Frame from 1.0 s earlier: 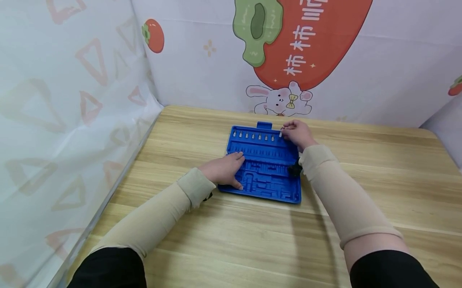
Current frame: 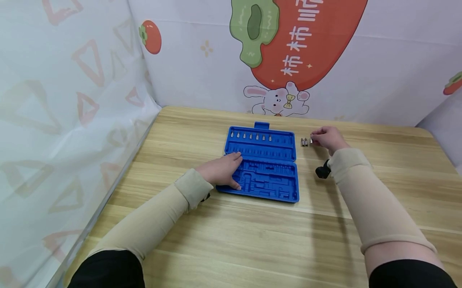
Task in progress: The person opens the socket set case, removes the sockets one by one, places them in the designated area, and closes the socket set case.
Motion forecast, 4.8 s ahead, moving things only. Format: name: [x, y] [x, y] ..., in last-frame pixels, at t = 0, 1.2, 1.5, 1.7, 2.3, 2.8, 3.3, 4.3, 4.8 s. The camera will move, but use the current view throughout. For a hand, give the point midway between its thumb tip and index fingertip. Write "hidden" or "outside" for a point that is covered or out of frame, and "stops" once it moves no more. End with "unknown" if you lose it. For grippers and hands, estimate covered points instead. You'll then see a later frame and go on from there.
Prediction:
right hand: [312, 136] [311, 140] [311, 140] [310, 141] [309, 131] [280, 130] [273, 136] stops

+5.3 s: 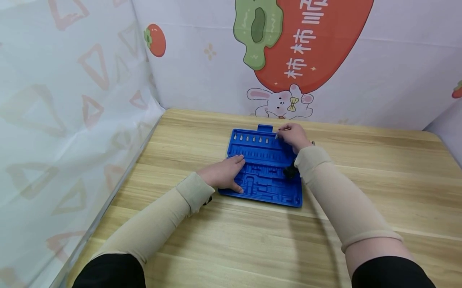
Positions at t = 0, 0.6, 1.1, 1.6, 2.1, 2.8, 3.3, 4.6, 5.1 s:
small silver bit socket: [276, 136] [304, 135] [317, 140] [319, 146] stops
right hand: [279, 132] [306, 129] [319, 135] [320, 141] [318, 142] [319, 143] [319, 137] [266, 135] [268, 135]

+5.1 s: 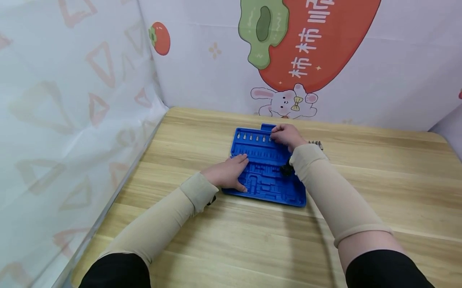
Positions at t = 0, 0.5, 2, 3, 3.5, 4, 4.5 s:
small silver bit socket: [271, 139] [271, 139] [306, 135] [329, 145] [325, 147] stops
right hand: [271, 135] [271, 135] [307, 129] [329, 139] [326, 142] stops

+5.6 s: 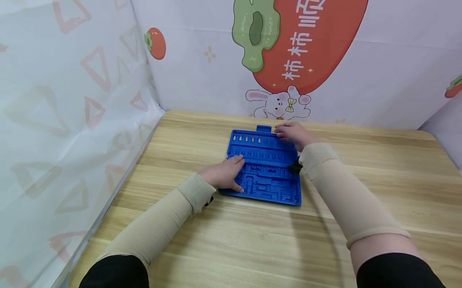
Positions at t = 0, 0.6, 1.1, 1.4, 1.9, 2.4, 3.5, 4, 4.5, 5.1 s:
small silver bit socket: [259, 140] [259, 140] [259, 140] [259, 140] [260, 139] [260, 136] [301, 135] [314, 137] [324, 142] [322, 147]
right hand: [277, 127] [262, 132] [259, 134] [259, 135] [259, 137] [263, 134] [301, 130] [314, 132] [324, 138] [323, 142]

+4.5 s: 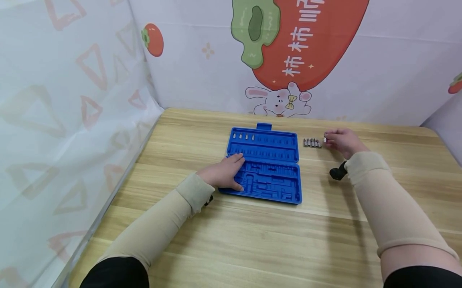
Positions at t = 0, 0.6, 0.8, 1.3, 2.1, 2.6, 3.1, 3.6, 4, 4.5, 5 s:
small silver bit socket: [253, 138] [253, 138] [253, 138] [253, 138] [253, 138] [253, 138] [253, 138] [252, 137] [252, 136] [262, 130] [277, 130]
right hand: [325, 136] [324, 140] [323, 141] [324, 142] [294, 127] [265, 125] [255, 128] [251, 131] [252, 131] [263, 125] [278, 123]

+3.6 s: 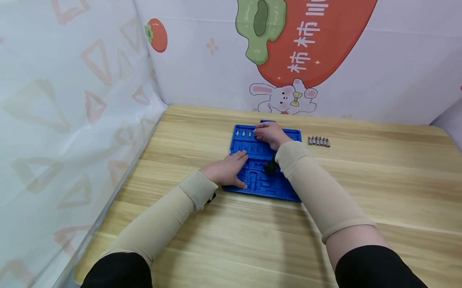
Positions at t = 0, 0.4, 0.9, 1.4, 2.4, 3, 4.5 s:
small silver bit socket: [256, 134] [256, 134] [266, 128] [282, 127] [303, 129] [322, 130] [332, 144]
right hand: [255, 129] [256, 129] [268, 122] [283, 121] [305, 122] [323, 124] [333, 141]

